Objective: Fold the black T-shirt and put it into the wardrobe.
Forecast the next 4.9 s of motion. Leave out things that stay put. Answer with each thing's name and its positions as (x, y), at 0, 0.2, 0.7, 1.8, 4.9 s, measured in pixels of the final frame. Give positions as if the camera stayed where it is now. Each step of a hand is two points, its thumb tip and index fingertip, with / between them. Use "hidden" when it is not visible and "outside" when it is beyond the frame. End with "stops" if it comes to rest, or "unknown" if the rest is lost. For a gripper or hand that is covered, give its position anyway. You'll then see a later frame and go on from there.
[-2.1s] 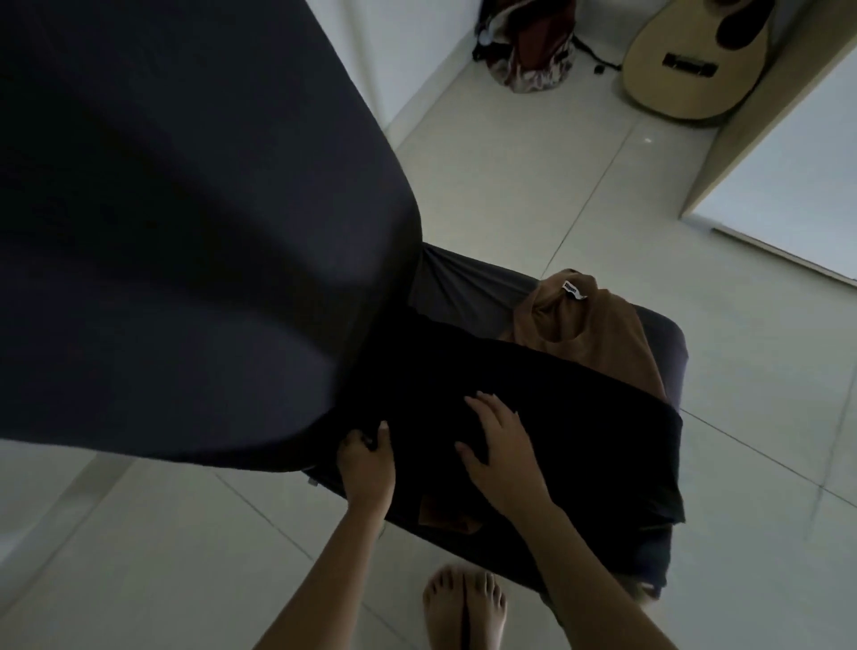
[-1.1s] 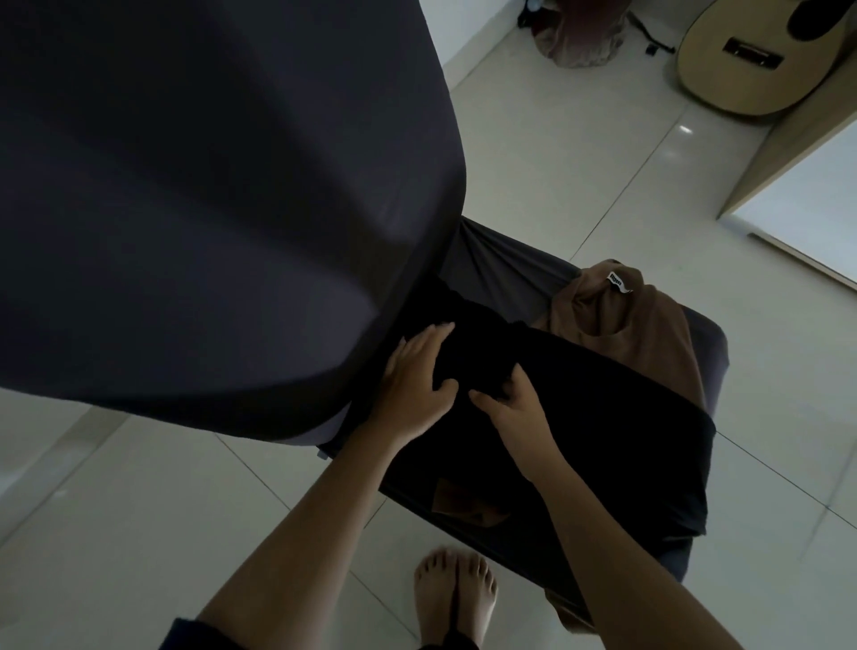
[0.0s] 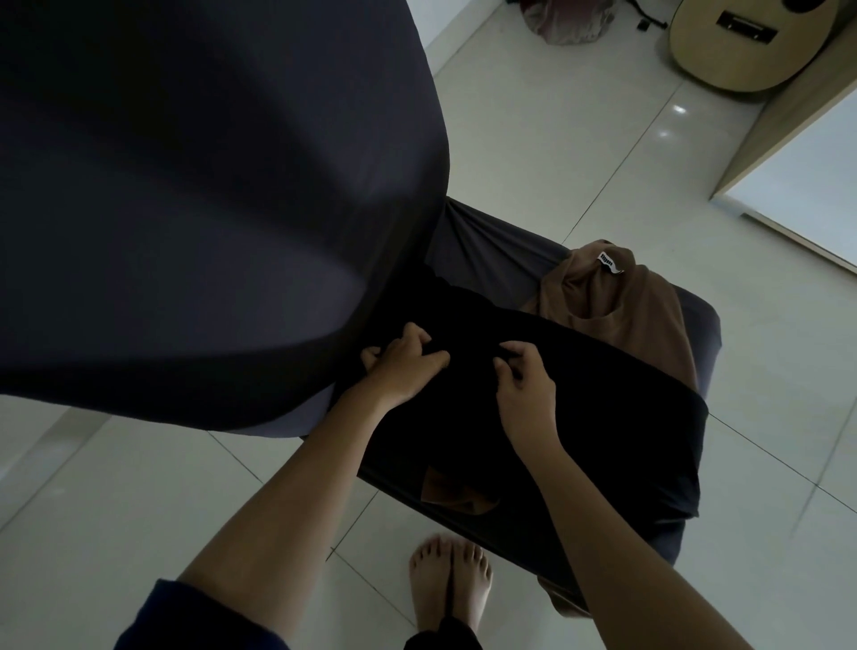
black T-shirt with white lettering: (569, 409) (569, 404) (517, 398) (617, 454) hidden
left hand: (443, 350)/(432, 347) (445, 361)/(432, 330) (429, 318)/(416, 343) (631, 422)/(618, 374) unknown
right hand: (501, 356)/(501, 343) (456, 380)/(488, 352) (541, 347)/(535, 357) (708, 480)/(692, 471) unknown

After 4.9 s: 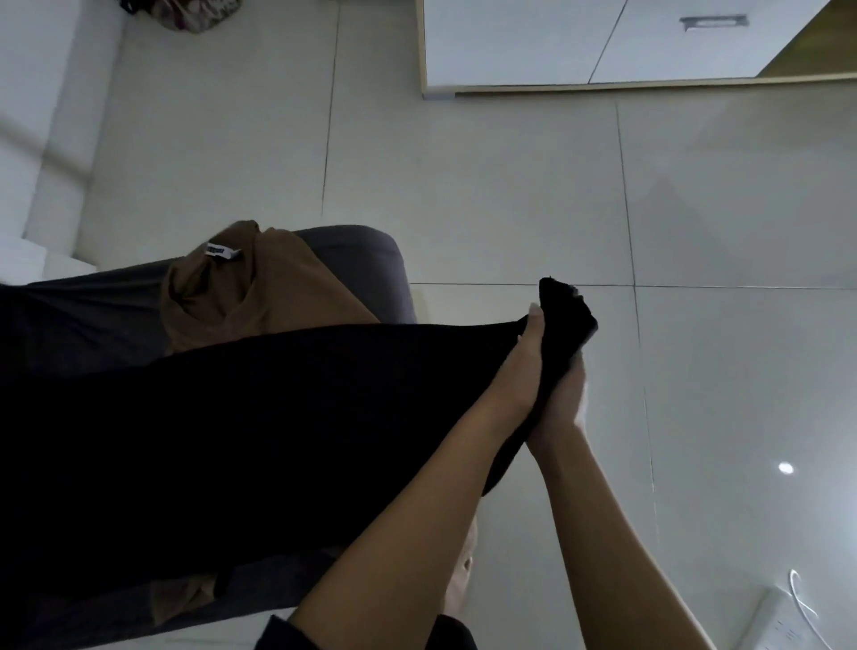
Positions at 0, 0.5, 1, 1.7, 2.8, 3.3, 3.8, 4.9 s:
black T-shirt with white lettering: hidden hidden (188, 467) (196, 467) (186, 473) (168, 483) outside hidden

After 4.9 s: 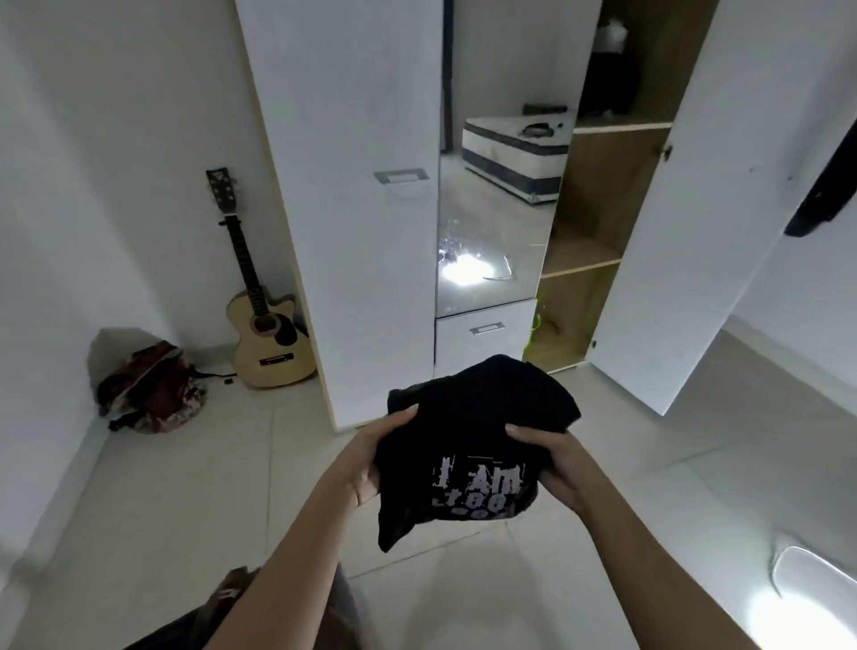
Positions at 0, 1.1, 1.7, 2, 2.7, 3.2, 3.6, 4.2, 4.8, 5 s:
black T-shirt with white lettering: (471, 442) (695, 181) (658, 167) (628, 170) (575, 227) stops
left hand: (423, 410)/(438, 426) (652, 169)/(647, 172) (618, 170)/(618, 171) (591, 184)/(588, 187) (556, 250)/(538, 247) (540, 259)/(527, 250) (564, 251)/(548, 252) (558, 257)/(546, 255) stops
right hand: (506, 435)/(496, 412) (714, 184)/(719, 176) (661, 178)/(666, 173) (629, 195)/(630, 192) (581, 250)/(585, 254) (590, 244)/(596, 250) (592, 256)/(589, 251) (587, 249)/(590, 251) (594, 248)/(600, 257) (594, 239)/(588, 240)

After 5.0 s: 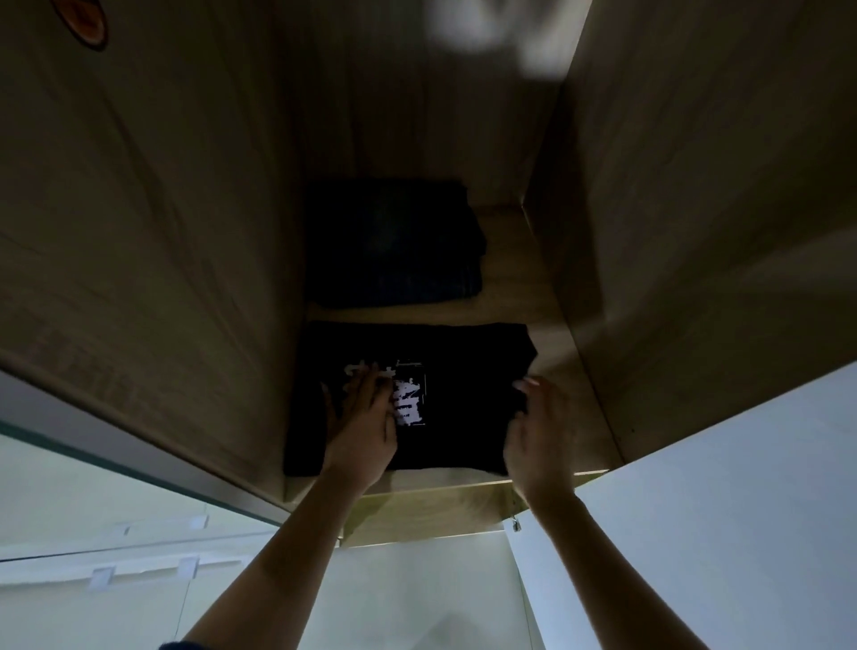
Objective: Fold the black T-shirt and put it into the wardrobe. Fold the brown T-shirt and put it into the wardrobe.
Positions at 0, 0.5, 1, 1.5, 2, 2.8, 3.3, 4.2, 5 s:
left hand: (393, 412)/(393, 377) (377, 415)/(356, 386) (363, 423)/(338, 394) (356, 475)/(333, 398) unknown
right hand: (518, 406)/(513, 385) (497, 392)/(518, 386) (474, 408)/(483, 390) (500, 447)/(510, 391) outside/(96, 618) unknown

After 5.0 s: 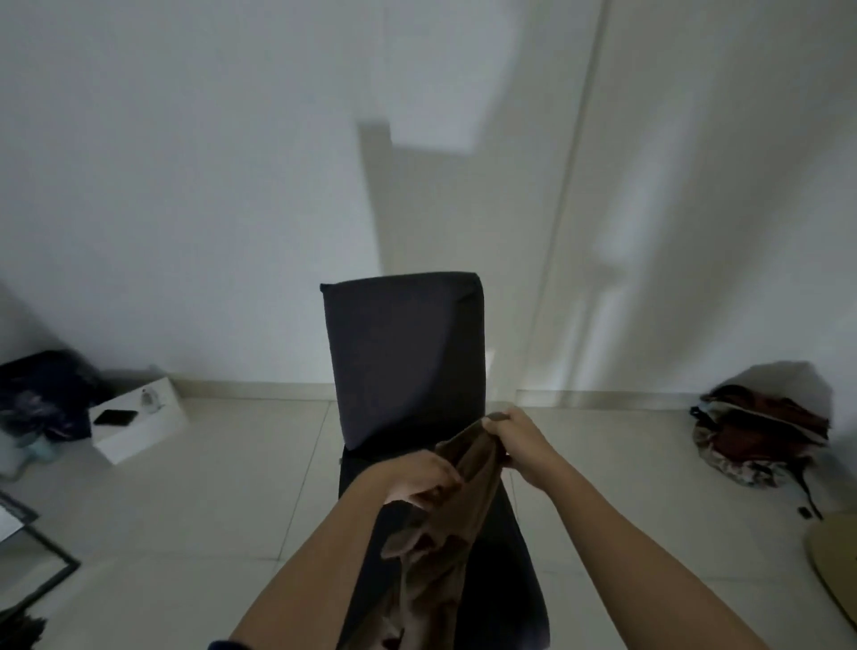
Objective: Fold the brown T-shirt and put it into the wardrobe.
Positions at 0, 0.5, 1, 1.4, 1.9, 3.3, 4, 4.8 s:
brown T-shirt: (435, 550) (498, 476) (431, 403) (379, 385) (347, 394) outside (425, 505) (418, 520)
left hand: (455, 485)/(464, 488) (464, 388)/(414, 342) (327, 222)/(336, 232) (256, 174)/(269, 194) (197, 212)/(220, 236) (251, 565)/(269, 553) (331, 448)/(335, 453) (362, 470)/(367, 463)
right hand: (480, 419)/(484, 424) (488, 306)/(486, 265) (541, 285)/(519, 229) (565, 280)/(554, 271) (536, 296)/(522, 287) (628, 536)/(611, 520) (509, 439)/(503, 435) (442, 538)/(463, 522)

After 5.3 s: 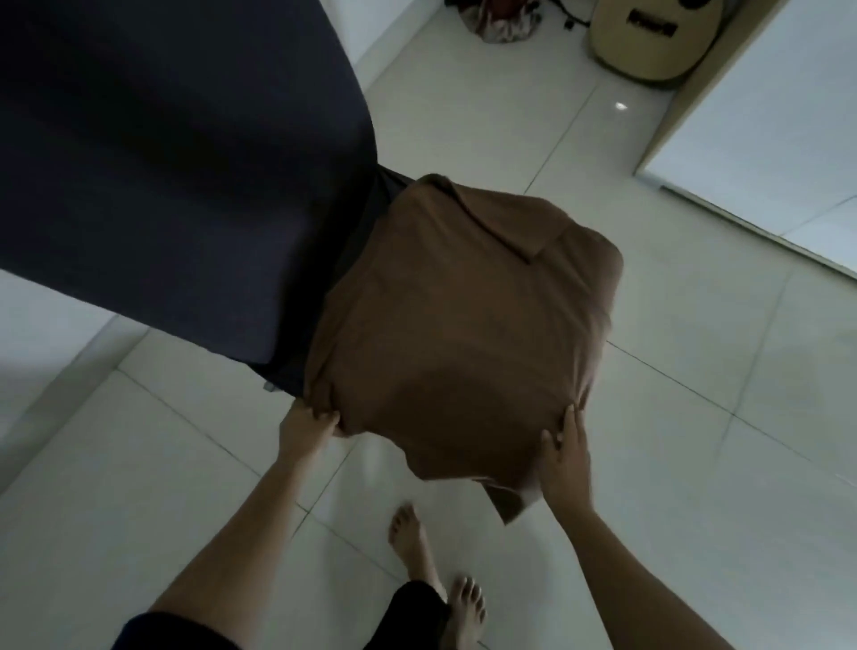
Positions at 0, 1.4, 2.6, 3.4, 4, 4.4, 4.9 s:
brown T-shirt: (462, 342) (469, 361) outside (555, 161) (507, 275) (489, 283) (489, 279)
left hand: (337, 412)/(325, 404) (244, 323)/(259, 313) outside unknown
right hand: (545, 430)/(569, 405) (638, 531)/(625, 532) unknown

